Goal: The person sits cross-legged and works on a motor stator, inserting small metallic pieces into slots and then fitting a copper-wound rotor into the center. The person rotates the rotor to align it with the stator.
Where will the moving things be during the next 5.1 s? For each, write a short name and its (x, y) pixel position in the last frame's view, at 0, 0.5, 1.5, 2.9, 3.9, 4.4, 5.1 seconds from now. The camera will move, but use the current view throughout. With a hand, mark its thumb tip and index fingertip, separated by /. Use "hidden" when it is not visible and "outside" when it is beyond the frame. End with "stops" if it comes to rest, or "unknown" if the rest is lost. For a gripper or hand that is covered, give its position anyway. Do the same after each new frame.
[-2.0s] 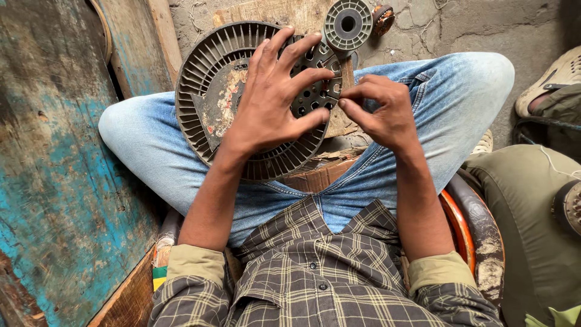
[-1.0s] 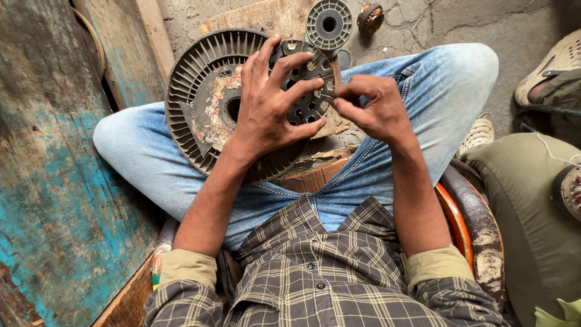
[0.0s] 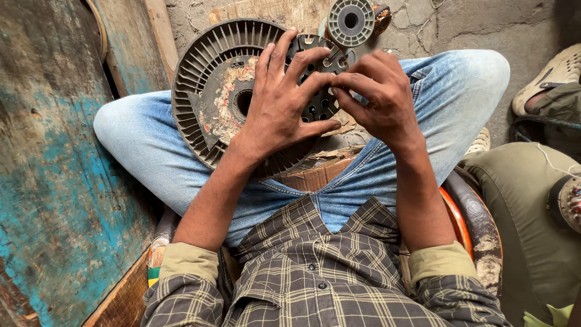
left hand: (336, 125)/(330, 80) (330, 84)/(319, 82) (319, 69)/(311, 72) (323, 75)/(315, 73) (337, 76)/(329, 69) (337, 94)/(334, 82) (332, 85)/(327, 80)
right hand: (333, 88)/(336, 80) (329, 57)/(331, 46) (338, 102)/(327, 85) (400, 51)/(401, 53) (345, 87)/(351, 48) (346, 78)/(348, 74) (351, 85)/(352, 76)

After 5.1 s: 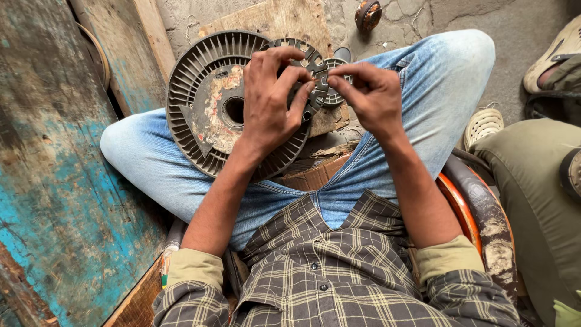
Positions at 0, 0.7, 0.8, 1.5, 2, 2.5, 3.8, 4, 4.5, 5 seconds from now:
dark slotted motor stator: (289, 80) (287, 81) (288, 80) (287, 87) (284, 94) (281, 98) (284, 109) (288, 107) (282, 92) (277, 90)
large round ribbed fan cover: (239, 107) (239, 107) (239, 107) (239, 107) (239, 107) (239, 107) (239, 107) (241, 101) (217, 75) (217, 75)
thin copper wire: (322, 77) (320, 73) (321, 77) (326, 104) (317, 123) hidden (315, 107) (312, 107) (309, 102) (308, 103)
left hand: (312, 85)/(305, 82) (312, 80)/(306, 75) (311, 81)/(309, 72) (324, 125)/(311, 81) (313, 141)/(307, 102) (311, 138)/(307, 104) (195, 85)/(162, 78) (177, 63)/(165, 53) (234, 59)/(218, 42) (300, 110)/(296, 105)
right hand: (332, 82)/(332, 73) (328, 76)/(327, 70) (322, 80)/(321, 78) (334, 100)/(333, 96) (323, 124)/(322, 121) (305, 116)/(309, 110) (327, 105)/(327, 101) (332, 107)/(331, 103) (324, 108)/(323, 102) (320, 101)/(325, 98)

